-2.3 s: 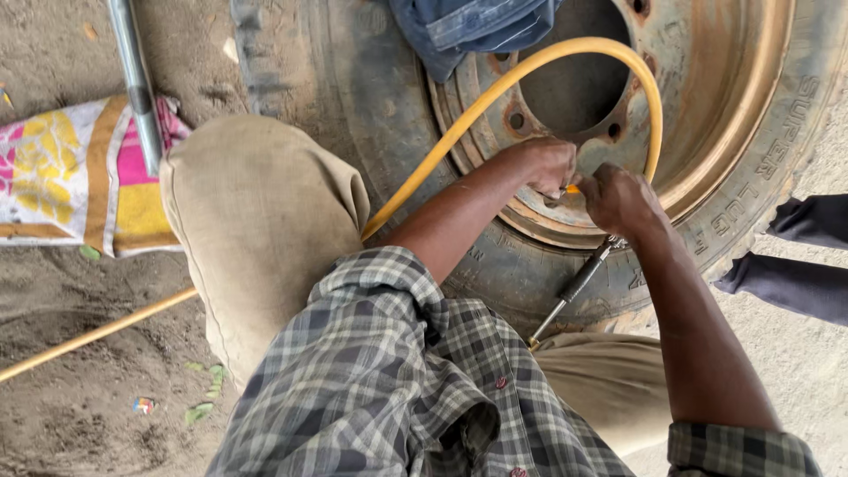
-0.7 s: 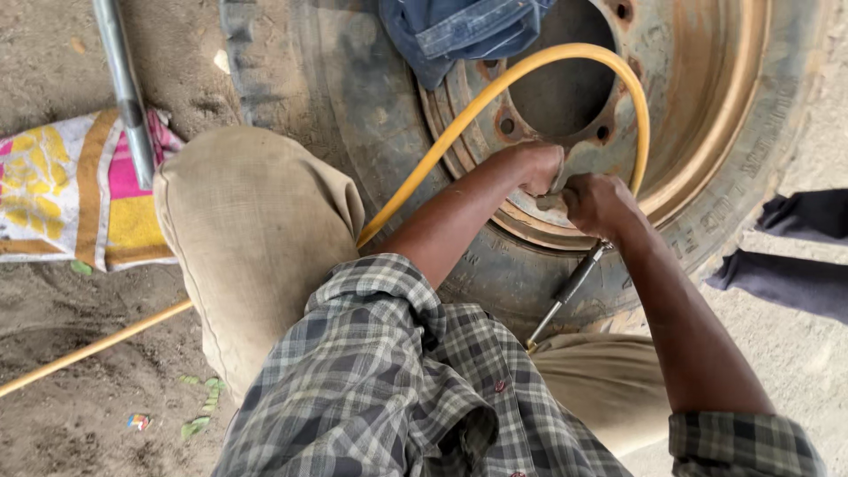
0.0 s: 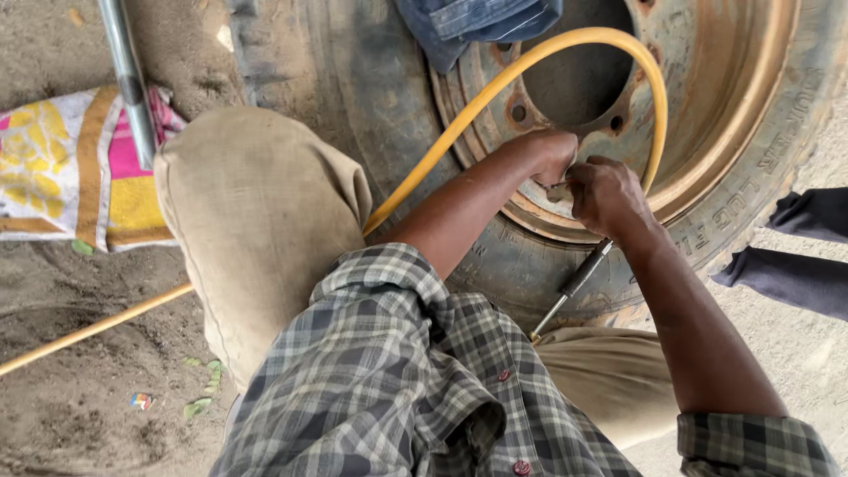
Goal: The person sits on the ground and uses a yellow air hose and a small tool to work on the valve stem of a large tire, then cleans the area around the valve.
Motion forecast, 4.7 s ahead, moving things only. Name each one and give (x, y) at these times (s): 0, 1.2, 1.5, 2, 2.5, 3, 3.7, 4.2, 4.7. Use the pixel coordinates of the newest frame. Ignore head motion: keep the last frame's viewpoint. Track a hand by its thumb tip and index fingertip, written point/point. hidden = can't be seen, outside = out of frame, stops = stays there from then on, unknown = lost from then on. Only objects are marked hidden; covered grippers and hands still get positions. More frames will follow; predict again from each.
small orange-handled valve tool: (562, 184) (559, 182) (560, 180) (598, 183) (595, 184) (599, 186) (577, 174) hidden hidden
left hand: (545, 176)/(548, 170) (543, 179)/(551, 166) (539, 178)/(550, 166) (544, 179)/(544, 171) (555, 178)/(545, 172) (555, 173)/(547, 171) (559, 163)/(558, 169) (551, 171)/(543, 179) (525, 178)/(526, 178)
right hand: (572, 177)/(569, 183) (567, 180)/(558, 178) (571, 177)/(561, 181) (589, 184)/(588, 177) (581, 184)/(583, 181) (582, 181)/(582, 183) (574, 175)/(577, 193) (552, 193)/(560, 198) (549, 188)/(550, 193)

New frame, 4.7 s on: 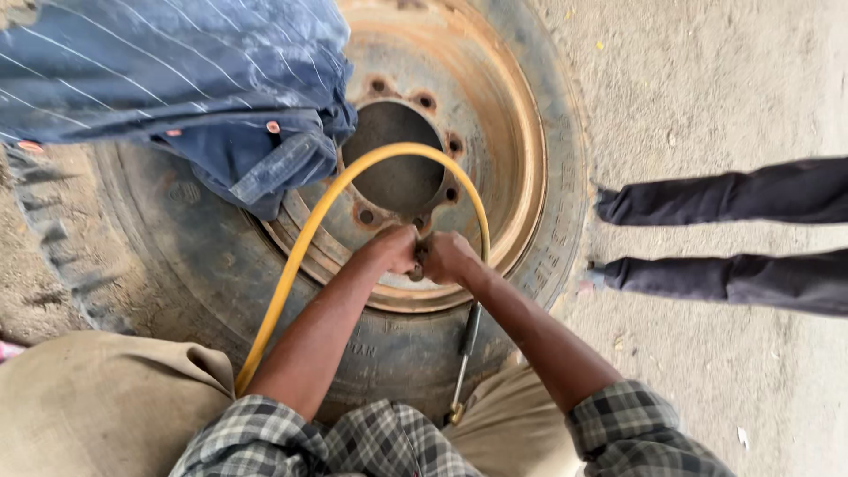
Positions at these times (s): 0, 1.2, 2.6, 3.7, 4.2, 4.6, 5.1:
small orange-handled valve tool: hidden hidden (440, 253) (446, 241) (450, 233) stops
left hand: (406, 259)/(407, 258) (414, 256)/(412, 251) (426, 254)/(423, 255) (436, 248)/(445, 242) (442, 244)/(438, 245) (441, 241)/(440, 236) (439, 239)/(439, 231)
right hand: (424, 263)/(428, 266) (428, 253)/(431, 259) (458, 223)/(455, 230) (454, 231)/(456, 231) (455, 227)/(458, 224) stops

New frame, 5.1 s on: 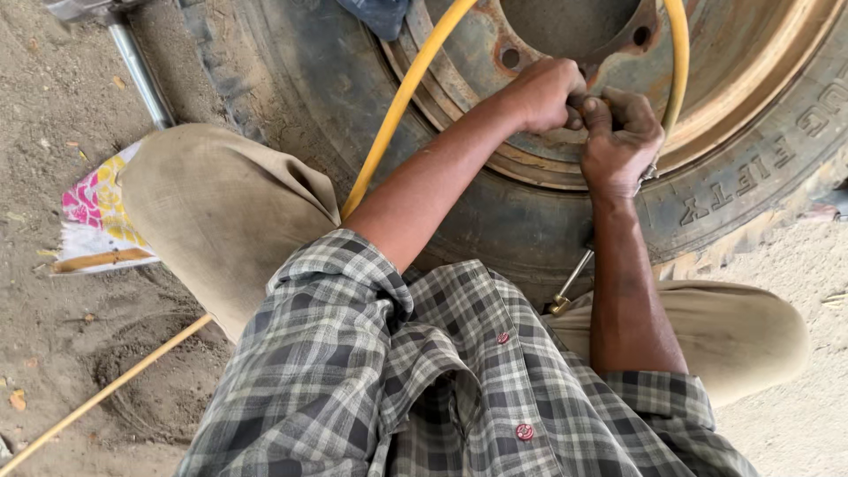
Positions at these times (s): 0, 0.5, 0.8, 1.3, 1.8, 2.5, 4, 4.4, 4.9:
small orange-handled valve tool: (575, 116) (575, 112) hidden hidden hidden (575, 103) (602, 96) (596, 99) (600, 91)
left hand: (571, 129)/(574, 119) (573, 130)/(569, 116) (560, 118)/(579, 112) (573, 117)/(570, 108) (566, 111)/(568, 101) (560, 115)/(565, 109) (545, 125)/(545, 113) (544, 134)/(546, 114) (548, 123)/(545, 105)
right hand: (588, 107)/(596, 104) (585, 99)/(595, 98) (580, 99)/(593, 110) (586, 99)/(589, 88) (584, 93)/(593, 90) (588, 93)/(588, 81) (586, 101)/(601, 70) (579, 96)/(598, 75) (581, 100)/(589, 92)

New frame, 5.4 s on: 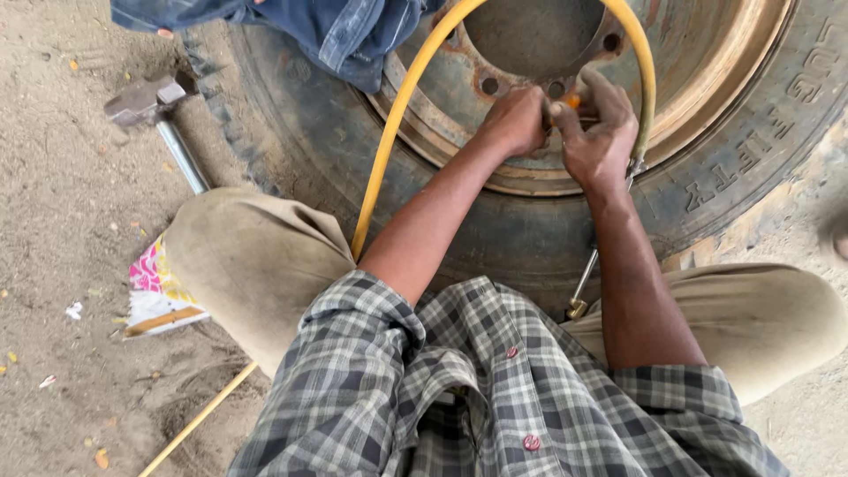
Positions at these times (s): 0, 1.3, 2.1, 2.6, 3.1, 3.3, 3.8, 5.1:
small orange-handled valve tool: (571, 102) (565, 121) (567, 133) (562, 142) (579, 140) (572, 135) stops
left hand: (537, 136)/(540, 133) (535, 152)/(538, 140) (551, 146)/(551, 131) (564, 146)/(559, 133) (559, 149)/(559, 126) (560, 146)/(562, 123) (555, 145)/(561, 120) (573, 127)/(575, 113)
right hand: (560, 109)/(580, 81) (570, 114)/(568, 106) (560, 134)/(567, 141) (572, 136)/(556, 142) (572, 136)/(590, 150) (575, 138)/(580, 144) (590, 144)/(569, 134) (557, 132)/(576, 129)

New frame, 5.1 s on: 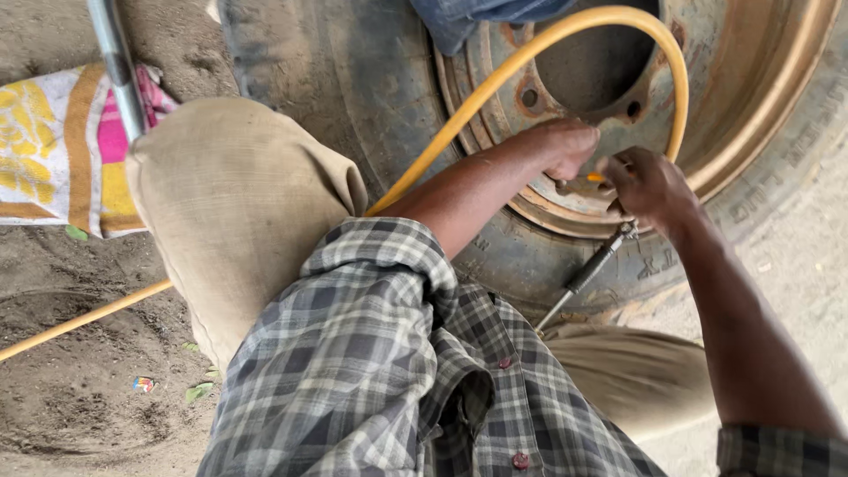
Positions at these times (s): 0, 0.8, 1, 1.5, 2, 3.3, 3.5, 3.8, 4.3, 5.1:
small orange-handled valve tool: (596, 176) (592, 181) (607, 169) (602, 172) (596, 175) (620, 161) stops
right hand: (597, 171)/(603, 173) (600, 184)/(590, 180) (594, 181)/(597, 179) (596, 188)/(591, 176) (597, 164)/(598, 184) (622, 156)/(631, 148) (624, 156)/(636, 137) (624, 156)/(645, 129) (616, 157)/(639, 135) (624, 158)/(639, 136)

